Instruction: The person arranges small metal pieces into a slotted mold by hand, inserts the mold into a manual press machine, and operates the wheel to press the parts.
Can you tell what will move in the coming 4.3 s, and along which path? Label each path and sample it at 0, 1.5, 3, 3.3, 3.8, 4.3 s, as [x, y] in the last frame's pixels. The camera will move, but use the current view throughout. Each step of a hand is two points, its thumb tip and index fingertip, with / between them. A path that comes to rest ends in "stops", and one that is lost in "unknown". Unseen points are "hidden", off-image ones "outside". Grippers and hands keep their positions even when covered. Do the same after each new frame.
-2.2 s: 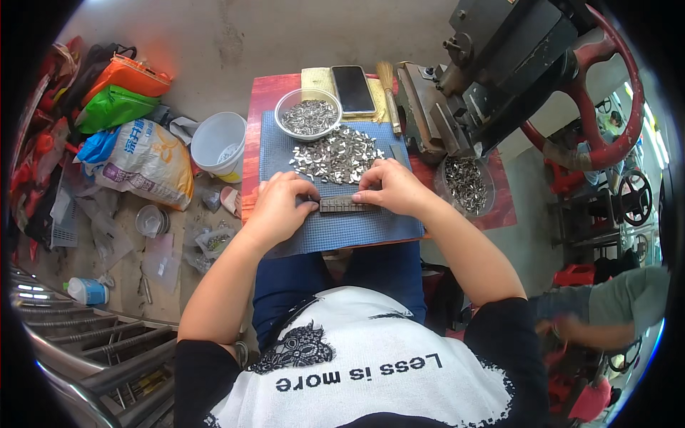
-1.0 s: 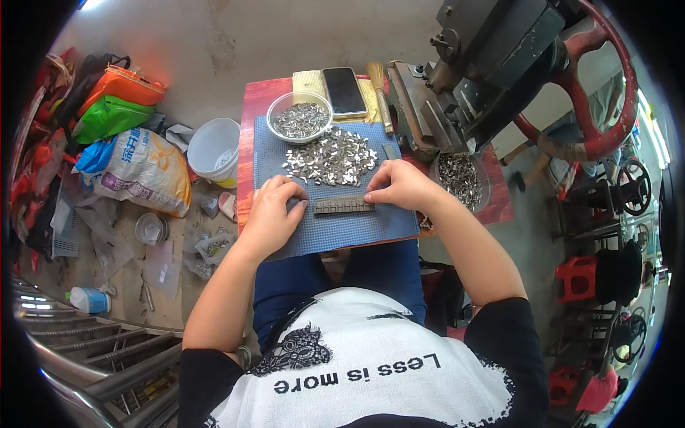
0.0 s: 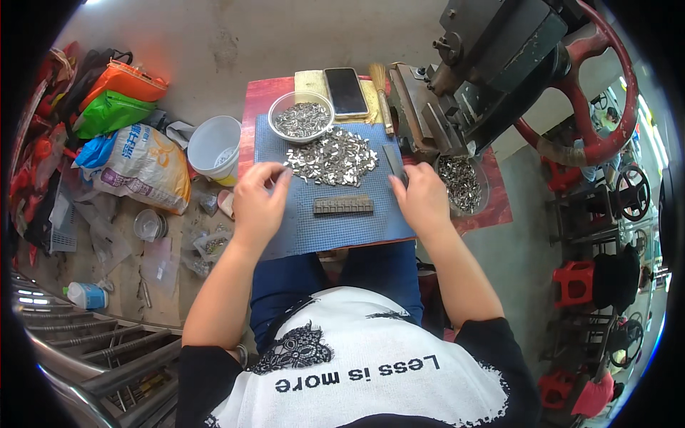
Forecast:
dark slotted metal mold bar: [342, 205] [356, 208] [469, 114] [479, 107] [479, 107] [455, 110]
flat gray metal strip: [394, 164] [353, 204] hidden hidden hidden hidden
left hand: [290, 172]/[286, 170] [330, 212]/[325, 196] [342, 213]/[345, 201] [345, 211]/[348, 203] [430, 180]/[431, 191] [409, 173]/[410, 176]
right hand: [394, 176]/[403, 172] [368, 216]/[368, 202] [463, 126]/[460, 140] [474, 143]/[471, 150] [437, 189]/[439, 183] [450, 131]/[452, 129]

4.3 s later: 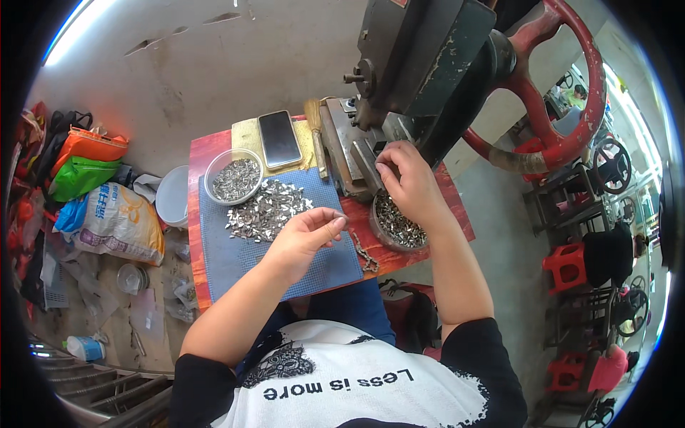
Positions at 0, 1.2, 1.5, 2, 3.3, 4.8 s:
dark slotted metal mold bar: [379, 147] [380, 142] [379, 136] [376, 138] [422, 207] [280, 263]
flat gray metal strip: hidden hidden hidden hidden [419, 199] [324, 207]
left hand: [341, 221]/[346, 221] [385, 191]/[337, 117] [379, 161]/[336, 95] [380, 168]/[337, 100] [391, 241]/[379, 160] [205, 257]/[191, 248]
right hand: [383, 167]/[385, 163] [543, 138]/[548, 138] [576, 99]/[579, 103] [544, 139]/[549, 140] [415, 209]/[419, 204] [266, 240]/[271, 236]

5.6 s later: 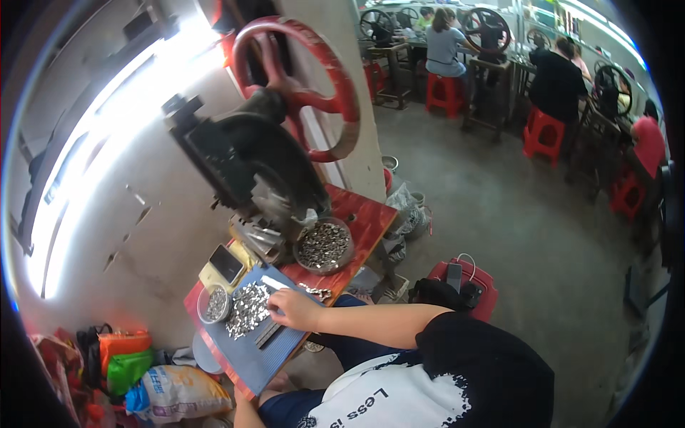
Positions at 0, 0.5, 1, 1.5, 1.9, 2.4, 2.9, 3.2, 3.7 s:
left hand: [232, 321]/[222, 311] [225, 305]/[216, 298] [259, 387]/[248, 385] [260, 388]/[250, 387] stops
right hand: [271, 315]/[272, 309] [272, 317]/[269, 311] [286, 313]/[283, 309] [294, 316]/[290, 314] [280, 309]/[278, 304] [288, 320]/[286, 315] [286, 320]/[285, 315] [278, 300]/[275, 295] [285, 320]/[280, 316]

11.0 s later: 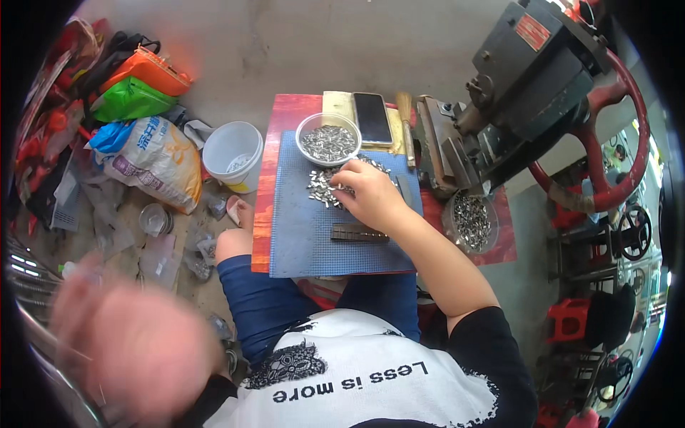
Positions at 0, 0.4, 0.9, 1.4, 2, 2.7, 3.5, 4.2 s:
left hand: [124, 373]/[86, 320] [317, 194]/[318, 188] [315, 196]/[315, 188] [324, 193]/[323, 185] [323, 210]/[324, 203] [335, 228]/[332, 220] [338, 202]/[337, 197] [338, 229]/[336, 223]
right hand: [336, 193]/[336, 184] [347, 190]/[350, 183] [363, 233]/[364, 229] [372, 210]/[373, 203] [354, 208]/[357, 202] [350, 231]/[354, 225] [371, 228]/[372, 224] [387, 216]/[388, 212]

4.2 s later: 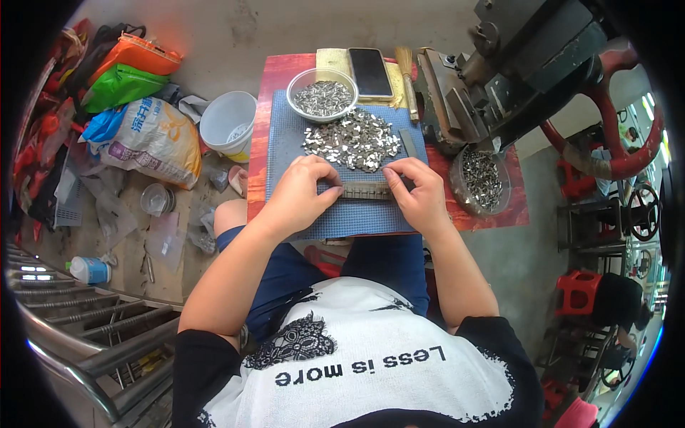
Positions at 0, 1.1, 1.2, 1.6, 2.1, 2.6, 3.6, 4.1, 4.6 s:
left hand: [335, 189]/[332, 183] [311, 116]/[311, 99] [312, 111]/[313, 94] [330, 109]/[333, 104] [314, 102]/[313, 100] [327, 103]/[329, 94] [326, 92]/[325, 89] [322, 94]/[315, 90] [310, 145]/[308, 136]
right hand: [387, 172]/[389, 169] [382, 202]/[387, 186] [382, 202]/[387, 186] [384, 198]/[388, 184] [381, 170]/[383, 161] [330, 92]/[337, 97] [320, 81]/[325, 86] [320, 85]/[326, 88] [338, 163]/[342, 162]

